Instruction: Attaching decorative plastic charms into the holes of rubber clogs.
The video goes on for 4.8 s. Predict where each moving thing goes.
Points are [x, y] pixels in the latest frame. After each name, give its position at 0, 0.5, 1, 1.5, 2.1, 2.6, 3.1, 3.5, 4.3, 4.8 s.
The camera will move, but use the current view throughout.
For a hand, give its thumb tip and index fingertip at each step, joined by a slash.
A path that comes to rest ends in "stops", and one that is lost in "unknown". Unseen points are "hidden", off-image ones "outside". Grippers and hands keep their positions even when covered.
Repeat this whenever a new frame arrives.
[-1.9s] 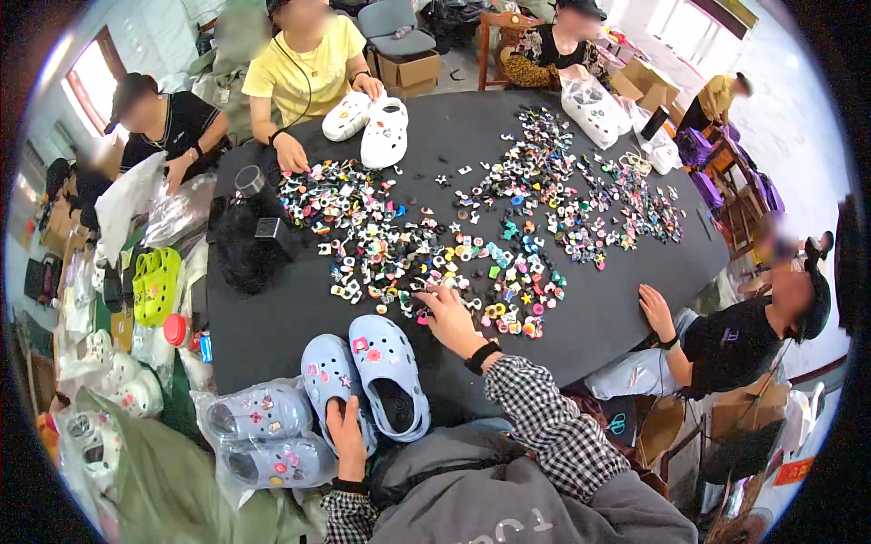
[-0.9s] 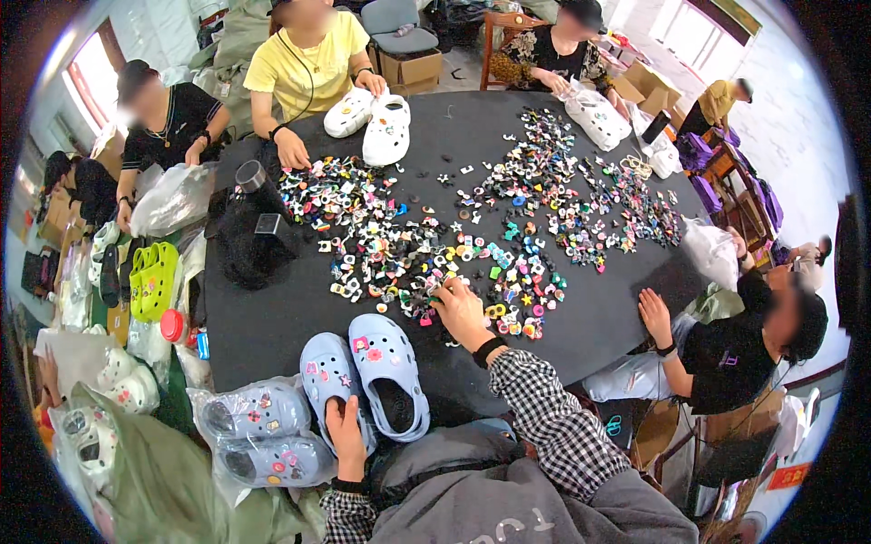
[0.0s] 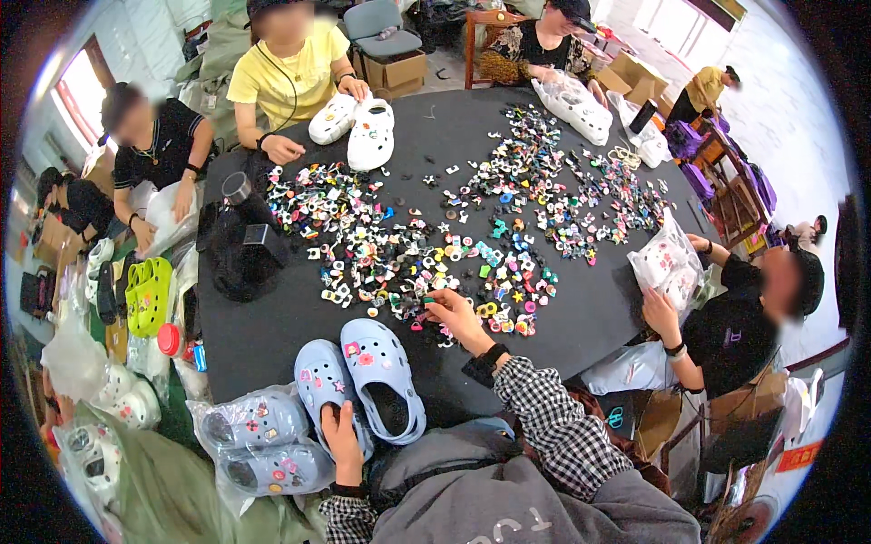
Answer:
small green charm: [429, 299] [416, 297] [403, 295] [426, 299] [434, 293] [438, 291] [467, 320] [488, 321] [549, 304] [552, 307]
right hand: [428, 306]/[427, 298] [395, 306]/[401, 293] [409, 295]/[405, 295] [435, 300]/[428, 297] [441, 291]/[435, 287] [446, 290]/[440, 287] [475, 321]/[469, 315] [492, 327]/[485, 320] [554, 305]/[559, 304] [469, 312]/[464, 306]

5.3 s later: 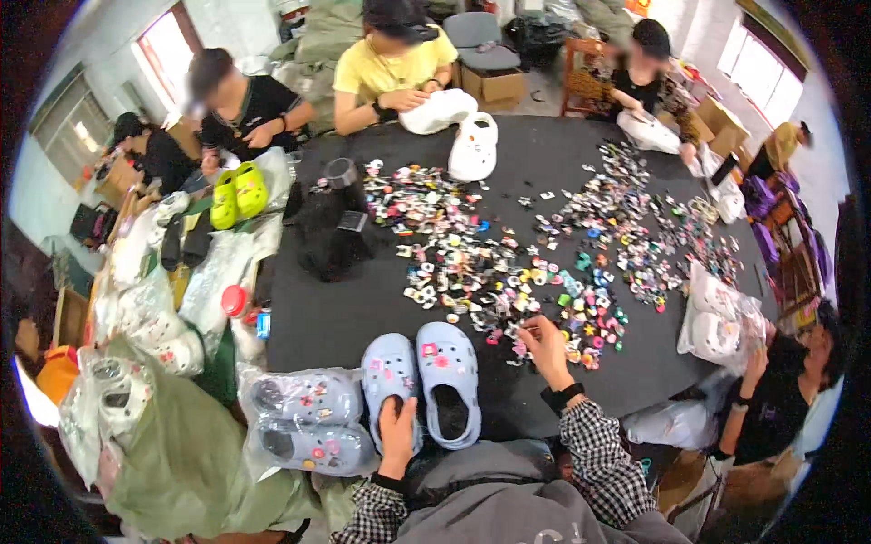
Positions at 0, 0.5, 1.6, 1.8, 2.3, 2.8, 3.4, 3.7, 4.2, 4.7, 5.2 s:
small green charm: [521, 325] [515, 340] [612, 353] [614, 351] [617, 348] [613, 356] stops
left hand: [412, 400]/[410, 402] [408, 399]/[406, 404] [414, 399]/[414, 408] [408, 410]/[402, 398] [404, 396]/[405, 391] [400, 395]/[408, 393] [402, 395]/[408, 389] [406, 393]/[409, 384] [411, 394]/[418, 388] stops
right hand: [520, 331]/[527, 327] [530, 333]/[511, 335] [613, 357]/[610, 352] [629, 357]/[628, 356] [619, 354]/[622, 349] [507, 313]/[503, 309] [474, 312]/[471, 300] [473, 312]/[474, 295] [469, 307]/[473, 300] [479, 311]/[480, 306] [424, 356]/[419, 353]

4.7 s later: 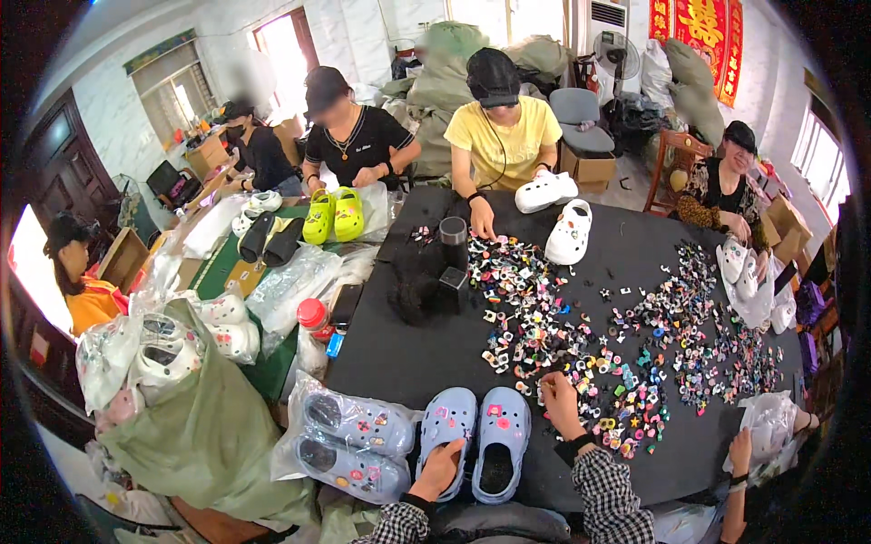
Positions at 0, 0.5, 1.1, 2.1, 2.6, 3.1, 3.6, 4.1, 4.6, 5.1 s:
yellow charm: hidden [479, 419] [484, 413] [486, 413] [488, 410] [500, 390] [475, 412] [486, 405] [483, 410] [493, 401]
right hand: [544, 386]/[546, 381] [488, 414]/[484, 410] [492, 407]/[490, 404] [493, 406]/[492, 404] [494, 406]/[491, 405] [498, 395]/[490, 390] [474, 414]/[469, 411] [483, 407]/[478, 403] [483, 410]/[479, 404] [496, 407]/[494, 395]

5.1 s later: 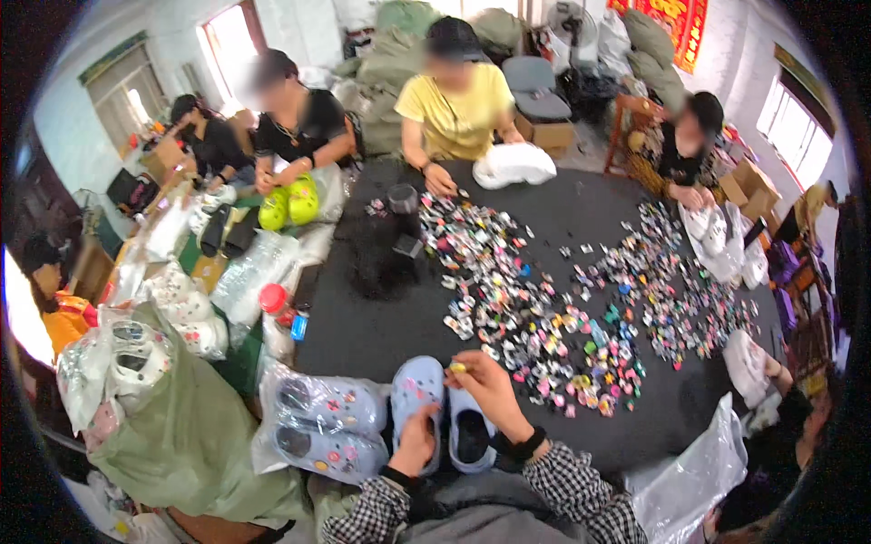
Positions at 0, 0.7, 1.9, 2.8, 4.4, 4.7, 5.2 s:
yellow charm: [457, 367] [518, 375] [578, 319] hidden hidden hidden hidden
teal green charm: hidden hidden hidden [581, 340] [640, 381] stops
left hand: [440, 418]/[443, 414] [420, 424]/[427, 408] [419, 425]/[422, 408] [418, 418]/[421, 406] [407, 409]/[411, 402] [409, 405]/[421, 400] [413, 405]/[421, 400]
right hand: [461, 373]/[458, 361] [524, 379]/[522, 369] [579, 330]/[581, 321] [580, 345]/[581, 336] [638, 386]/[641, 385] [639, 387]/[643, 386] [637, 388]/[646, 380]

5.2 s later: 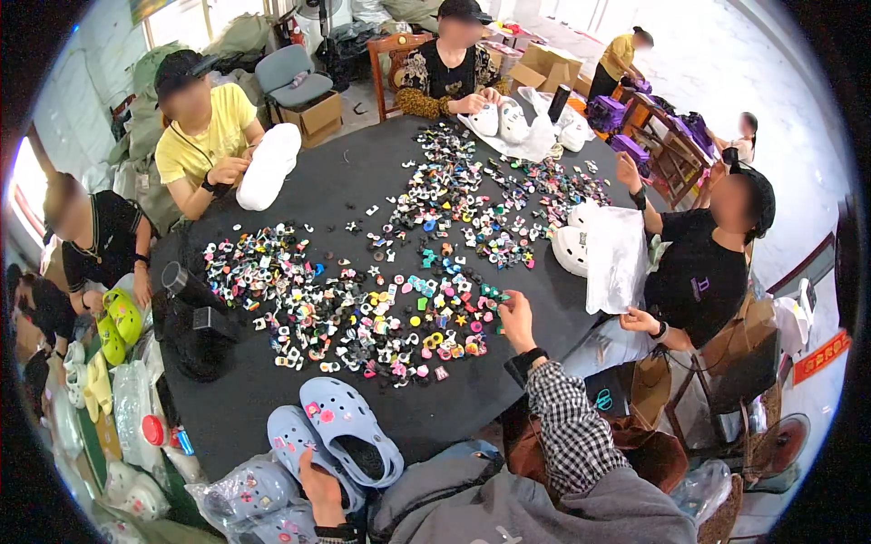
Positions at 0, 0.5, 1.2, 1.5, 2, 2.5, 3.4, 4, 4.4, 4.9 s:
right hand: [502, 306]/[507, 293] [391, 398]/[378, 374] [383, 397]/[367, 373] [404, 400]/[390, 378] [417, 335]/[405, 327] [439, 343]/[430, 325] [443, 363]/[439, 360] [446, 331]/[441, 323] [447, 339]/[440, 319] [444, 331]/[443, 324]

